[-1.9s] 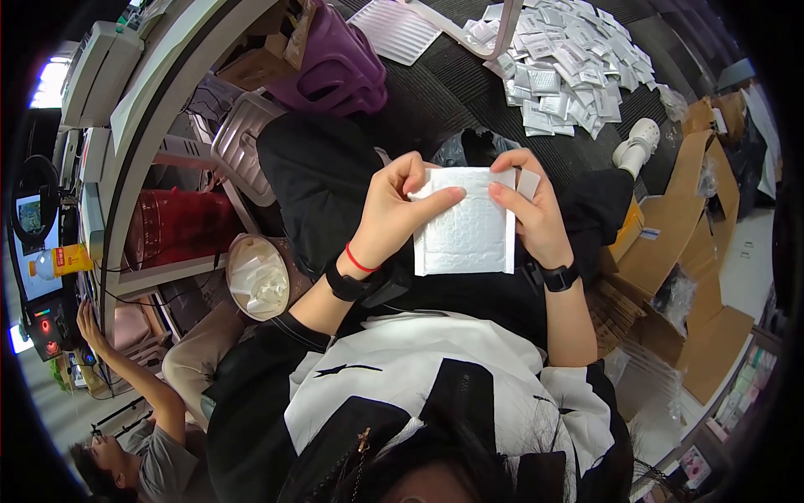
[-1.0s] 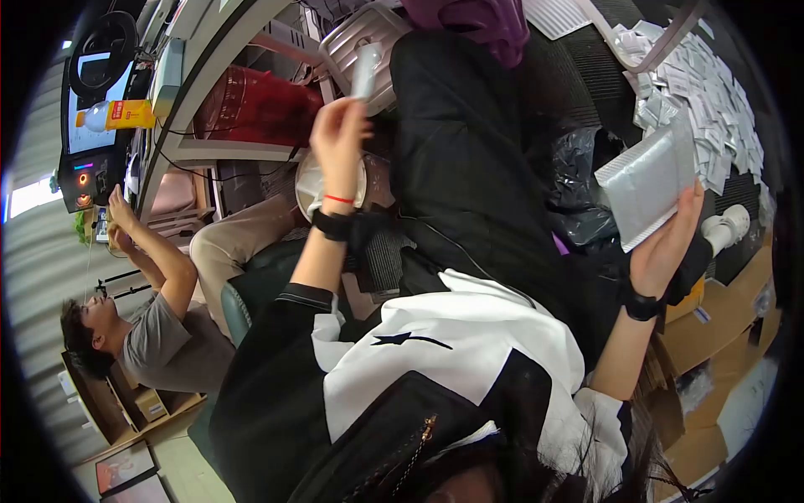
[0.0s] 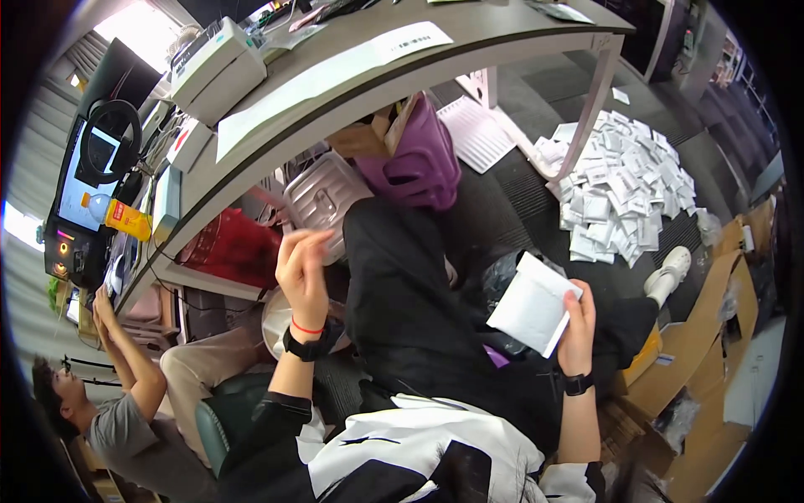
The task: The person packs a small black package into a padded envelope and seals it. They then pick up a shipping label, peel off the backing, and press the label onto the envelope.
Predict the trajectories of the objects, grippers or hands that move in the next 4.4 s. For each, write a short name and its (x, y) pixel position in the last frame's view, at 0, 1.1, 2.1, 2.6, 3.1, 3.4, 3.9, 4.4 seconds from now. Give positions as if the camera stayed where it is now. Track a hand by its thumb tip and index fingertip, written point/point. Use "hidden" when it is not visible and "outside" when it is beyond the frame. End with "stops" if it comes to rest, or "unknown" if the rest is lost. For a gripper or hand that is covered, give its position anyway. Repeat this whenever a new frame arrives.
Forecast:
white padded envelope: (534, 304) (549, 345) (549, 330) (532, 338) (561, 335) (550, 321) (554, 334) (540, 338)
shipping label with barcode: (412, 41) (495, 315) (491, 322) (473, 313) (549, 302) (509, 293) (538, 264) (517, 268)
long white label backing paper: (314, 82) (517, 226) (472, 261) (451, 276) (330, 269) (287, 305) (289, 307) (297, 313)
left hand: (310, 243)/(325, 233) (506, 294)/(480, 251) (500, 285)/(509, 266) (434, 269)/(438, 244) (254, 285)/(258, 268) (273, 328)/(266, 323) (299, 322)/(287, 310) (323, 326)/(321, 327)
right hand: (570, 293)/(565, 285) (543, 288)/(554, 260) (539, 298)/(545, 293) (509, 334)/(518, 330) (598, 266)/(587, 249) (581, 266)/(575, 256) (586, 282)/(577, 275) (569, 288)/(566, 279)

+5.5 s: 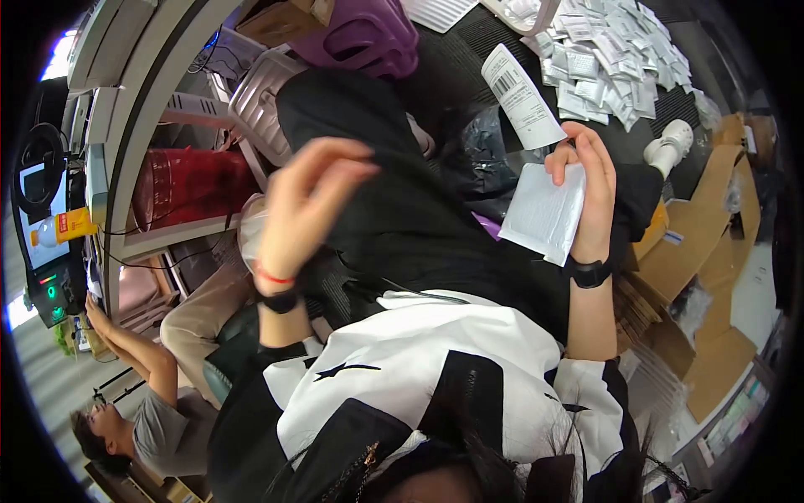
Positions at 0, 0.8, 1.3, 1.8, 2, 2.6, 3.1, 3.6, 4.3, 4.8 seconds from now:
white padded envelope: (543, 213) (578, 213) (550, 203) (515, 187) (506, 164) (545, 173) (530, 126) (513, 151) (525, 145) (515, 175)
shipping label with barcode: (521, 97) (582, 92) (632, 97) (643, 162) (635, 202) (480, 170) (481, 173) (508, 208) (639, 246) (579, 216)
left hand: (348, 179)/(355, 158) (563, 243)/(552, 154) (526, 188)/(535, 180) (486, 148)/(501, 125) (499, 154)/(500, 122) (533, 189)/(540, 142) (529, 191)/(516, 115) (515, 170)/(499, 107) (506, 163)/(501, 122) (522, 202)/(506, 150)
right hand: (578, 136)/(556, 129) (636, 153)/(614, 134) (650, 150)/(674, 137) (665, 189)/(716, 177) (662, 226)/(707, 181) (538, 196)/(574, 146) (514, 194)/(523, 178) (552, 235)/(565, 224) (642, 234)/(644, 213) (605, 203)/(619, 196)

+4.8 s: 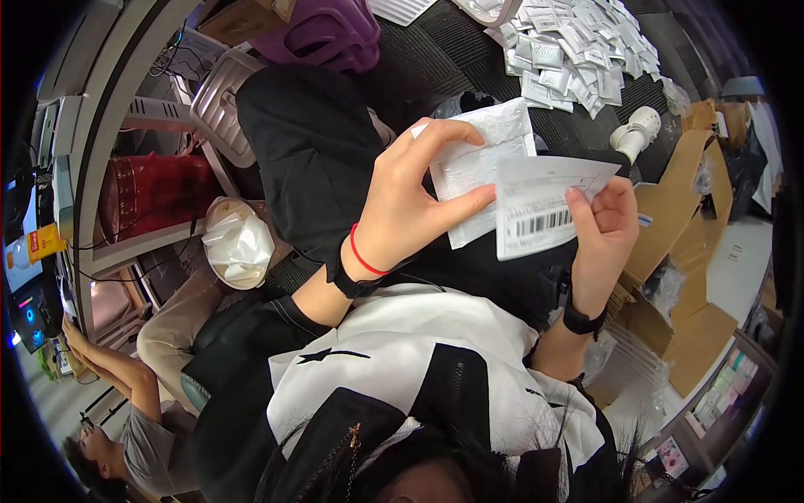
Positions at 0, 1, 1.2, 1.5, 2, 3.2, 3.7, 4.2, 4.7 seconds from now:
shipping label with barcode: (548, 205) (586, 199) (560, 208) (540, 189) (562, 198) (541, 191) (543, 198) (576, 174) (545, 182)
left hand: (490, 193)/(473, 142) (490, 188)/(474, 142) (489, 188)/(473, 140) (479, 187)/(471, 139) (481, 185)/(467, 137) (478, 190)/(469, 140) (482, 194)/(473, 143) (479, 180)/(461, 133) (484, 188)/(472, 142)
right hand: (574, 192)/(589, 185) (600, 193)/(620, 190) (592, 193)/(610, 189) (565, 185)/(585, 181) (581, 187)/(600, 185) (572, 185)/(584, 184) (577, 183)/(582, 184) (602, 183)/(606, 186) (571, 189)/(588, 187)

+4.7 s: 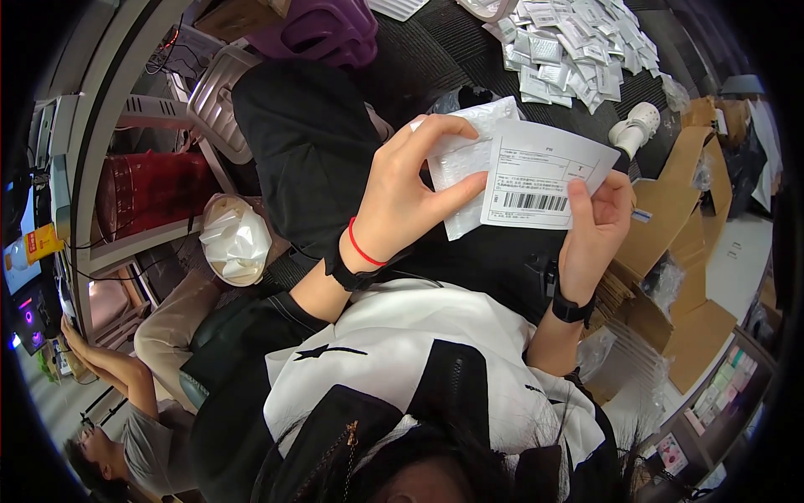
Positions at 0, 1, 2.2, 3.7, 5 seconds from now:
white padded envelope: (469, 161) (471, 164) (479, 150) (471, 161) (481, 173)
shipping label with barcode: (543, 175) (543, 164) (526, 194) (524, 173) (673, 233)
left hand: (480, 180)/(468, 134) (478, 183)/(468, 133) (472, 178)/(461, 132) (494, 198)/(471, 143) (472, 169)/(461, 136)
right hand: (569, 181)/(586, 179) (523, 179)/(580, 158) (537, 202)/(585, 188) (508, 209)/(576, 169) (676, 263)/(678, 226)

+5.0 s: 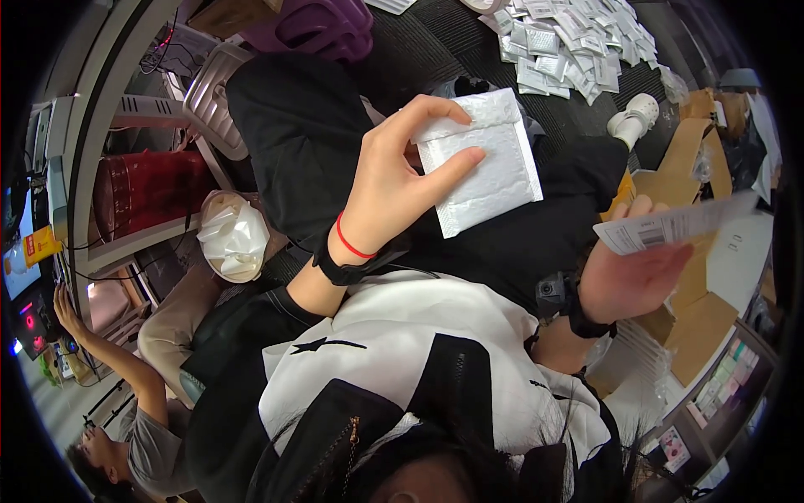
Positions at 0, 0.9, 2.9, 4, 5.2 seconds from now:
shipping label with barcode: (676, 224) (696, 183) hidden (484, 170) (486, 166)
left hand: (472, 158)/(460, 125) (468, 143)/(437, 71) (397, 146)/(448, 76) (454, 143)/(453, 78) (461, 151)/(489, 120)
right hand: (679, 254)/(681, 217) (677, 215)/(693, 226) unknown

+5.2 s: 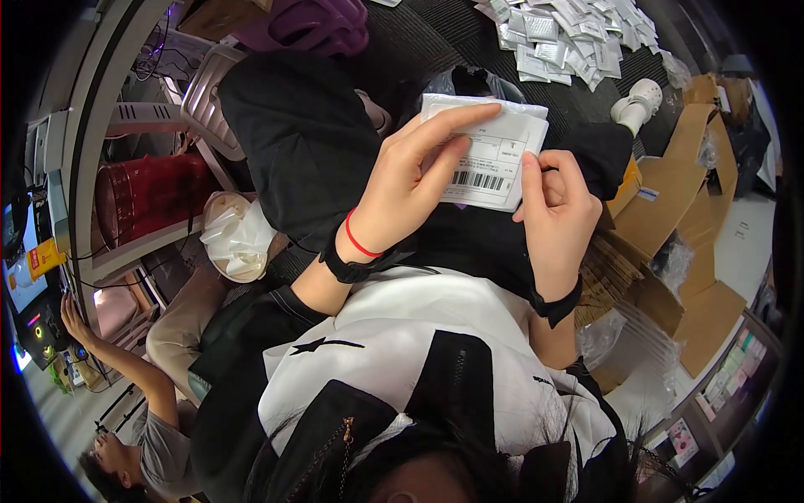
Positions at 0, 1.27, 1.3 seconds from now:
left hand: (456, 143)/(484, 109) (473, 167)/(502, 148) (471, 163)/(498, 142)
right hand: (530, 159)/(535, 174) (542, 140)/(507, 142) (534, 144)/(502, 148)

